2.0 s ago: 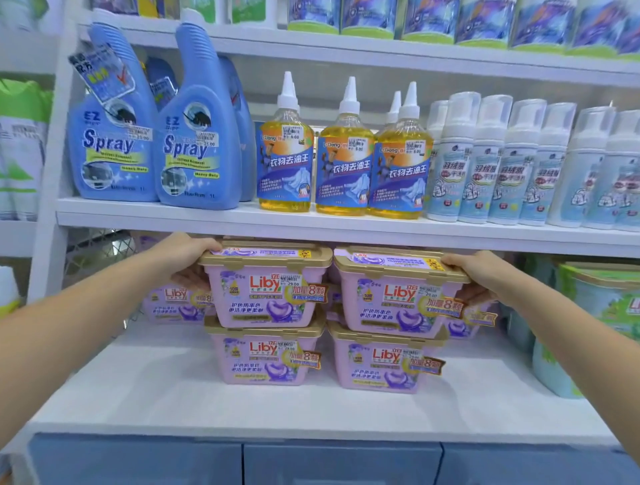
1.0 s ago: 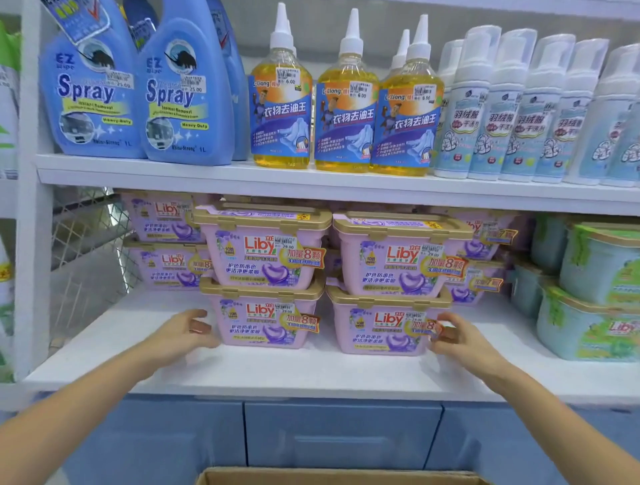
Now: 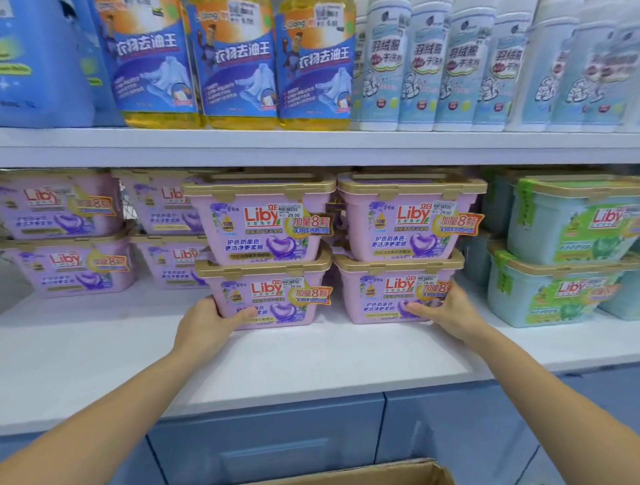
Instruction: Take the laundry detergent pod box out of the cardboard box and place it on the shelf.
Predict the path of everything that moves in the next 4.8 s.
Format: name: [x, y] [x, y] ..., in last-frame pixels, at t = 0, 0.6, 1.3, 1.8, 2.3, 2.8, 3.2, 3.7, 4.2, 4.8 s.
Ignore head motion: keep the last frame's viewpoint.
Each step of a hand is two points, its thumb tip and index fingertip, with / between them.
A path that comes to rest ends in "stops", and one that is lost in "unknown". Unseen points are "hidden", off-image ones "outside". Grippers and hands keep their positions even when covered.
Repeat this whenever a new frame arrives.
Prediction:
pink detergent pod box with gold lid: [262, 220] [302, 212] [308, 215] stops
pink detergent pod box with gold lid: [408, 218] [438, 212] [440, 223] stops
pink detergent pod box with gold lid: [265, 294] [301, 283] stops
pink detergent pod box with gold lid: [396, 290] [424, 280] [438, 268] stops
pink detergent pod box with gold lid: hidden hidden outside outside outside outside outside outside [154, 322] [191, 318]
pink detergent pod box with gold lid: hidden hidden outside outside outside outside outside [380, 443] [351, 302] [346, 310]
left hand: [254, 306]/[237, 306] [291, 292]/[274, 291] [241, 329]/[218, 300] outside outside outside outside [40, 474]/outside [41, 297]/[29, 322] [103, 294]/[106, 307]
right hand: [400, 306]/[417, 282] [433, 294]/[441, 280] [444, 326]/[472, 292] outside outside outside outside [434, 418]/[448, 463] [399, 269]/[402, 282] [386, 275]/[392, 300]

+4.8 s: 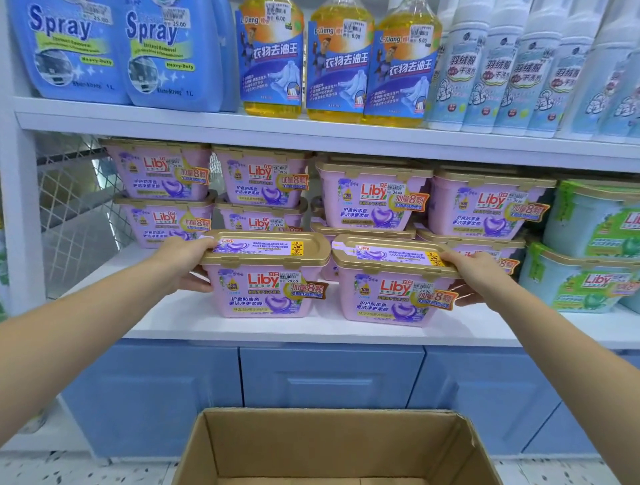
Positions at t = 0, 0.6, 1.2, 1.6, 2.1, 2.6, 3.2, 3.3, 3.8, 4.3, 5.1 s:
pink detergent pod box with gold lid: [392, 281] [392, 277] [392, 277] [392, 277] [392, 277] [392, 277] [392, 277] [392, 277] [392, 277] [392, 277] [400, 292]
pink detergent pod box with gold lid: outside outside outside outside outside outside [240, 368] [234, 343] [260, 196] [265, 203] [258, 207]
pink detergent pod box with gold lid: outside outside outside outside outside outside [459, 382] [461, 344] [426, 203] [417, 213] [404, 214]
left hand: [219, 242]/[216, 253] [170, 310]/[176, 315] outside outside outside outside [181, 305]/[173, 334] [172, 271]/[166, 293] [198, 160]/[192, 180] [205, 159]/[209, 182] [240, 296]/[221, 288]
right hand: [438, 251]/[439, 273] [476, 313]/[471, 324] outside outside outside outside [492, 302]/[524, 349] [491, 256]/[512, 296] [472, 164]/[489, 184] [477, 163]/[472, 199] [398, 313]/[409, 313]

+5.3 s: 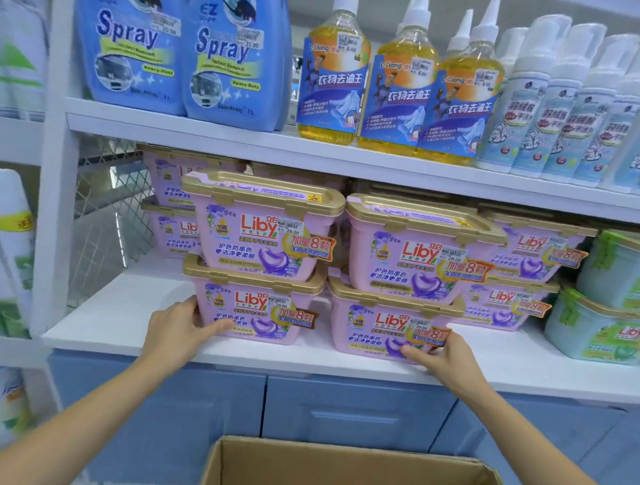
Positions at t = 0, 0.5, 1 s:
pink detergent pod box with gold lid: [254, 304] [187, 282] [181, 272]
pink detergent pod box with gold lid: [392, 323] [298, 294] [287, 279]
pink detergent pod box with gold lid: [262, 227] [173, 202] [168, 196]
pink detergent pod box with gold lid: [420, 250] [315, 225] [303, 216]
left hand: [231, 315]/[212, 304] [147, 293]/[135, 273] [144, 277]/[135, 261]
right hand: [395, 347]/[410, 345] [306, 315]/[323, 309] [295, 298]/[309, 300]

